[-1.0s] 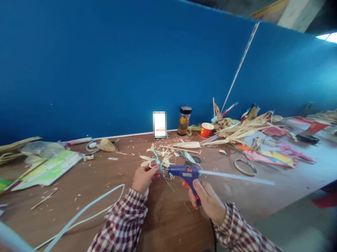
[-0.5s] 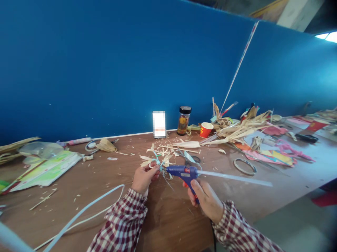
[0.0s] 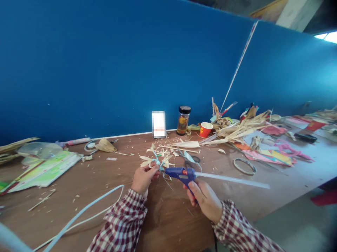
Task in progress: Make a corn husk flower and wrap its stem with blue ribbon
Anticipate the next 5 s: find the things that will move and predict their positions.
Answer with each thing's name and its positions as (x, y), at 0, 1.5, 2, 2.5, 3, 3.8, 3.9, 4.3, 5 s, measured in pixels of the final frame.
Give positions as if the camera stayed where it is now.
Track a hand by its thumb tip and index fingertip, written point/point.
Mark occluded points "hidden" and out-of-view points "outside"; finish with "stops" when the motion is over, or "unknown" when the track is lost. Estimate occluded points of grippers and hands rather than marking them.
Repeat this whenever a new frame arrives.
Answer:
blue hot glue gun: (185, 176) (185, 178) (186, 179) (186, 179) (187, 183) (240, 171) stops
light blue ribbon strip: (189, 157) (189, 157) (189, 157) (189, 157) (189, 157) (189, 157) (189, 157) (194, 174) (192, 184)
right hand: (189, 181)/(185, 189) (189, 183)/(186, 192) (190, 184)/(189, 196) (190, 185)/(189, 197) (191, 190)/(191, 202) (244, 175)/(244, 170) (232, 168)/(230, 165) (187, 156)/(188, 157) (168, 169)/(170, 173)

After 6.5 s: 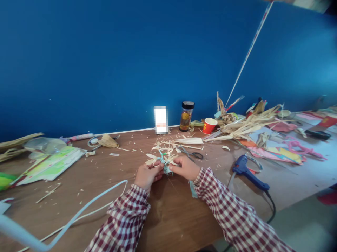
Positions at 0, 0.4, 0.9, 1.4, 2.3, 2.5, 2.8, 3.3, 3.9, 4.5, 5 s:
corn husk flower: (163, 160) (164, 161) (165, 160) (165, 161) (165, 160) (163, 159) (165, 159) (170, 156) (172, 156) (172, 155) (168, 156)
light blue ribbon strip: (192, 187) (192, 194) (189, 195) (189, 198) (167, 172) (158, 192) (160, 198) (162, 193) stops
left hand: (166, 164)/(162, 163) (168, 165)/(164, 165) (167, 164)/(165, 163) (166, 165)/(164, 162) (166, 165)/(165, 162) (165, 162)/(163, 159) (168, 163)/(167, 161) (172, 164)/(170, 162) (169, 167)/(170, 168) (174, 169)/(176, 167) (170, 165)/(166, 162)
right hand: (169, 166)/(171, 171) (171, 168)/(172, 171) (172, 165)/(172, 169) (171, 169)/(170, 169) (164, 190)/(163, 186) (161, 210)/(163, 212) (173, 165)/(173, 165) (171, 160)/(171, 164) (174, 160)/(173, 163) (174, 160)/(175, 167) (178, 151)/(170, 160)

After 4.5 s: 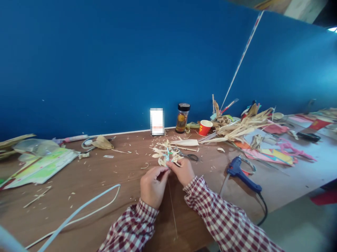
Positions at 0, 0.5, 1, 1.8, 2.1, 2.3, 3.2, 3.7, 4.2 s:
light blue ribbon strip: (157, 196) (156, 197) (155, 197) (157, 188) (159, 187) (160, 188) (166, 192) (169, 191) (169, 191)
left hand: (168, 172)/(170, 169) (164, 168)/(160, 165) (163, 165)/(157, 162) (162, 165)/(158, 160) (164, 166)/(160, 160) (165, 165)/(163, 162) (166, 171)/(165, 168) (166, 168)/(164, 167) (168, 170)/(165, 170)
right hand: (168, 162)/(170, 169) (173, 153)/(165, 162) (177, 152)/(168, 157) (165, 164)/(164, 167) (164, 166)/(166, 168) (165, 167)/(166, 170) (164, 171)/(165, 173) (166, 165)/(170, 169) (165, 168)/(166, 170)

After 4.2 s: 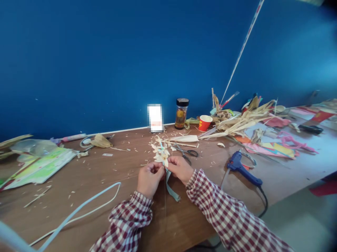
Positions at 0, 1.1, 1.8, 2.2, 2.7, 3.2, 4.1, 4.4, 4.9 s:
corn husk flower: (162, 154) (163, 154) (162, 152) (162, 153) (159, 157) (159, 157) (157, 162) stops
light blue ribbon strip: (169, 188) (173, 189) (174, 185) (174, 186) (175, 181) (175, 186) (174, 174) (175, 172) (177, 172)
left hand: (167, 166)/(164, 167) (165, 166)/(164, 164) (165, 166)/(165, 165) (164, 165)/(165, 164) (162, 164)/(159, 163) (161, 165)/(159, 163) (161, 169)/(157, 167) stops
right hand: (164, 164)/(165, 167) (164, 166)/(168, 171) (164, 164)/(168, 169) (164, 166)/(166, 170) (166, 164)/(167, 168) (164, 175)/(165, 168) (183, 174)/(183, 172) (206, 166)/(202, 164) (240, 172)/(242, 166)

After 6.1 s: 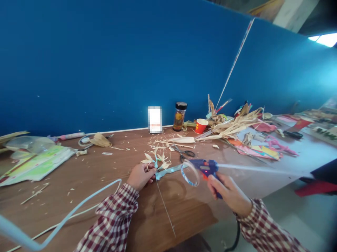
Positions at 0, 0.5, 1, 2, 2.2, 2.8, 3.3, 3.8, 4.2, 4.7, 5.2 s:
blue hot glue gun: (207, 169) (259, 145) (250, 145) (233, 163) (219, 171) (198, 180) (173, 173) (173, 171) (172, 172) stops
light blue ribbon strip: (170, 170) (173, 169) (174, 168) (174, 169) (175, 168) (173, 168) (179, 165) stops
thin tape roll: (190, 174) (243, 146) (232, 148) (221, 166) stops
right hand: (211, 175)/(212, 186) (257, 153)/(260, 145) (249, 154)/(252, 146) (234, 171)/(236, 154) (221, 178)/(223, 162) (198, 186)/(192, 189) (176, 177)/(175, 186) (177, 175)/(179, 189) stops

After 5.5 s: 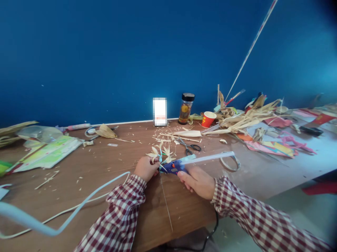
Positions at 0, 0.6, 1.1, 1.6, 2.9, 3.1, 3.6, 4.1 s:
blue hot glue gun: (175, 167) (178, 169) (188, 166) (233, 158) stops
light blue ribbon strip: (186, 159) (184, 159) (180, 160) (179, 161) (178, 156) (177, 157) (170, 159) (174, 156)
left hand: (161, 163)/(159, 167) (161, 163)/(159, 167) (161, 163)/(160, 166) (163, 160)/(161, 160) (162, 157)/(158, 162) (162, 159)/(159, 163) (163, 160)/(160, 161) (165, 158)/(161, 157)
right hand: (180, 171)/(185, 185) (182, 173)/(188, 186) (192, 171)/(194, 182) (239, 167)/(237, 155) (169, 158)/(165, 157) (168, 160)/(163, 159) (168, 160)/(163, 161) (173, 157)/(167, 158)

